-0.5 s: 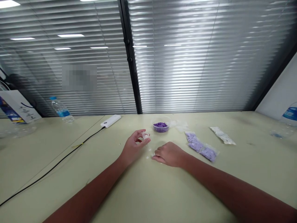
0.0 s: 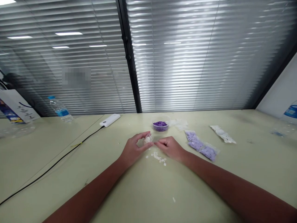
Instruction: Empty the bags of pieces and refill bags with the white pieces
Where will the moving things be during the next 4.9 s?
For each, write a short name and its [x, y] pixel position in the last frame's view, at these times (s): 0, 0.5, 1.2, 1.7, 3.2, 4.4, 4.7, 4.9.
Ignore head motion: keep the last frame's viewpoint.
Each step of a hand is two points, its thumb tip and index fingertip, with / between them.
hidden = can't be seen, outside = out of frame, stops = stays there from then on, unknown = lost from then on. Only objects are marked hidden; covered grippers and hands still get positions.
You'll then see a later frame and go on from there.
small clear zip bag: [148, 140] [154, 147] [154, 144] [149, 139] [143, 136] [147, 137] stops
left hand: [153, 142]/[150, 133] [162, 151]/[159, 143] [159, 149]/[156, 138] [153, 141]/[151, 130] [146, 136]/[145, 129] [151, 141]/[147, 130] stops
right hand: [155, 144]/[166, 149] [156, 133]/[163, 142] [160, 133]/[160, 137] [157, 140]/[165, 146] [150, 155]/[154, 157] [152, 154]/[158, 156] [156, 150]/[160, 153] [159, 158]/[155, 148]

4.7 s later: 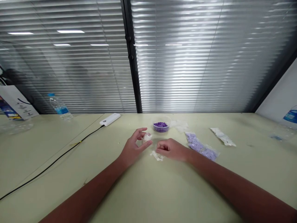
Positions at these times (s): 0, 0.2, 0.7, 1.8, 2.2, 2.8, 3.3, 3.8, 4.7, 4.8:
small clear zip bag: [147, 138] [147, 137] [147, 137] [147, 138] [147, 138] [151, 141] [155, 149] [156, 148] [142, 139] [143, 139]
left hand: [152, 140]/[147, 130] [152, 140]/[148, 130] [152, 140]/[147, 130] [151, 140]/[147, 130] [152, 141]/[148, 130] [156, 146]/[152, 133] [162, 153]/[162, 143] [160, 151]/[163, 142] [142, 131]/[149, 131] [142, 131]/[149, 131]
right hand: [157, 151]/[161, 154] [160, 158]/[155, 148] [157, 161]/[153, 152] [157, 159]/[157, 158] [161, 160]/[161, 159] [161, 143]/[163, 146] [158, 149]/[158, 148] [159, 149]/[159, 146] [162, 151]/[163, 150] [163, 152]/[166, 150]

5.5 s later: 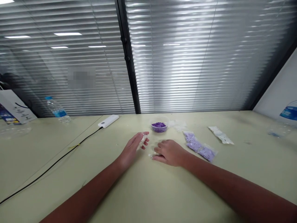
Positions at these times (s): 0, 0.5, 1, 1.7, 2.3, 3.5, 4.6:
small clear zip bag: [142, 141] [142, 141] [145, 138] [153, 145] [154, 145] [148, 139] [149, 140]
pile of small white pieces: [157, 155] hidden hidden [161, 159] [161, 159] [161, 159] [160, 154]
left hand: [142, 134]/[148, 134] [142, 134]/[148, 134] [146, 136]/[148, 133] [158, 149]/[156, 139] [157, 148]/[155, 138] [149, 138]/[150, 135] [150, 139]/[150, 136]
right hand: [153, 159]/[160, 155] [155, 156]/[160, 158] [154, 155]/[160, 157] [157, 134]/[164, 141] [156, 138]/[161, 144] [166, 164]/[156, 151] [159, 157]/[158, 155]

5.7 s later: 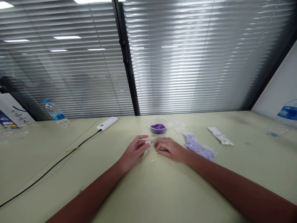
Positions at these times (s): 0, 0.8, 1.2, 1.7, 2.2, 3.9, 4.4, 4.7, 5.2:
small clear zip bag: [148, 143] [152, 149] [153, 150] [147, 144] [146, 144] [148, 145] [152, 150] [147, 144] [148, 144]
left hand: [150, 142]/[149, 138] [155, 153]/[154, 141] [156, 154]/[154, 141] [151, 147]/[149, 138] [150, 147]/[148, 138] [152, 148]/[150, 139] [156, 153]/[154, 142] [151, 146]/[149, 138] [150, 146]/[149, 138]
right hand: [158, 153]/[159, 153] [153, 145]/[151, 146] [158, 139]/[152, 145] [163, 154]/[156, 152] [157, 162]/[148, 162] [156, 157]/[158, 158] [156, 143]/[154, 146] [159, 160]/[158, 155] [160, 165]/[157, 161]

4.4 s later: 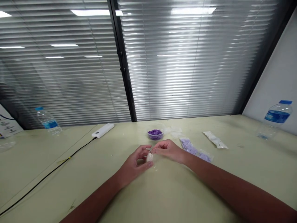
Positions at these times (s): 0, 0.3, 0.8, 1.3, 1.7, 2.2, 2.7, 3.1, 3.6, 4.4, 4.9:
small clear zip bag: [149, 157] [145, 151] [145, 151] [134, 141] [135, 141] [138, 145] [148, 156] [142, 149] [145, 151] [146, 152] [143, 158]
left hand: [153, 161]/[151, 148] [148, 153]/[146, 144] [148, 153]/[146, 144] [136, 141]/[132, 135] [137, 142]/[133, 135] [141, 145]/[138, 138] [152, 161]/[150, 146] [146, 150]/[143, 140] [149, 155]/[146, 142] [150, 156]/[146, 141] [143, 147]/[150, 148]
right hand: [153, 150]/[151, 153] [157, 168]/[155, 163] [157, 173]/[154, 168] [150, 165]/[141, 165] [159, 165]/[153, 167] [155, 170]/[155, 168] [153, 147]/[150, 150] [153, 168]/[153, 164] [154, 159]/[156, 161] [152, 155]/[155, 159] [154, 150]/[150, 145]

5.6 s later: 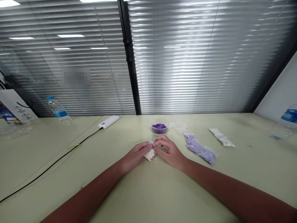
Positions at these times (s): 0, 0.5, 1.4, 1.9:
right hand: [155, 149]/[154, 149] [158, 145]/[158, 143] [157, 148]/[160, 152] [156, 150]/[159, 154]

